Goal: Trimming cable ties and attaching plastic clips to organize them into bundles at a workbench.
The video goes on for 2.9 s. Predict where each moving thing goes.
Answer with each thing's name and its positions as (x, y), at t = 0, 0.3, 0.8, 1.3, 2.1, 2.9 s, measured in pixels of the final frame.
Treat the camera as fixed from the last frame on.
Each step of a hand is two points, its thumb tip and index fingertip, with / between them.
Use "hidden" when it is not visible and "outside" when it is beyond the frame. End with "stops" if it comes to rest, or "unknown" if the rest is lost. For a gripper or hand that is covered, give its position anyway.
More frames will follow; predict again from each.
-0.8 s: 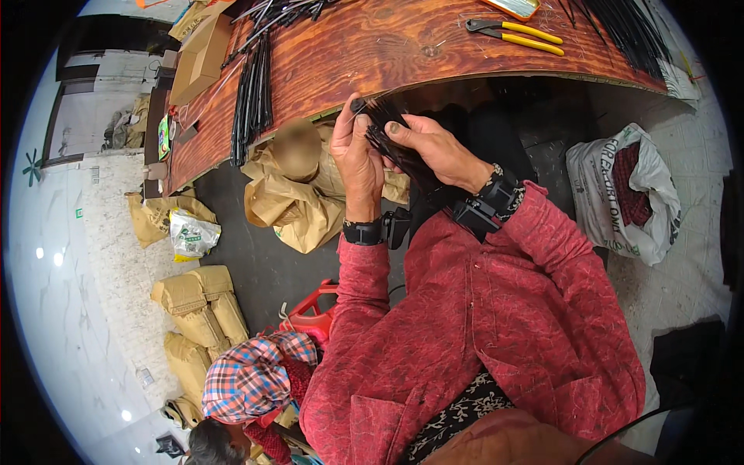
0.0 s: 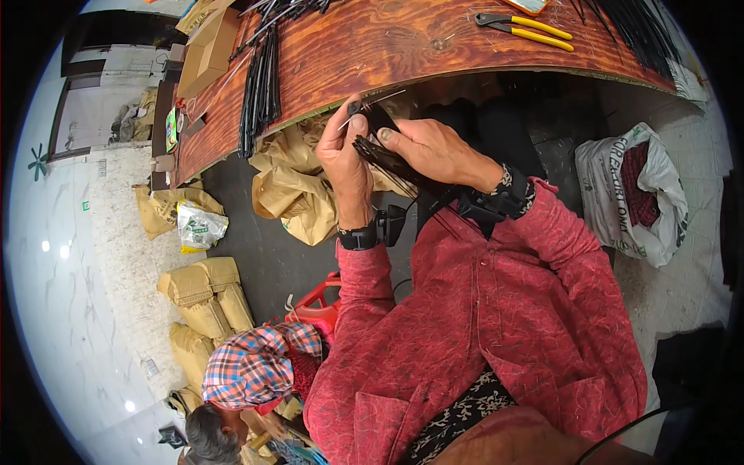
thin metal wire: (384, 99) (382, 106) (380, 98) (378, 101) (372, 111) hidden
left hand: (358, 116)/(350, 96) (351, 117)/(348, 97) (355, 120)/(351, 97) (356, 125)/(349, 103) (356, 142)/(348, 118) (359, 156)/(356, 137)
right hand: (384, 135)/(393, 138) (384, 138)/(392, 137) (384, 130)/(397, 132) (383, 133)/(404, 136) (384, 146)/(402, 145) (391, 154)/(404, 158)

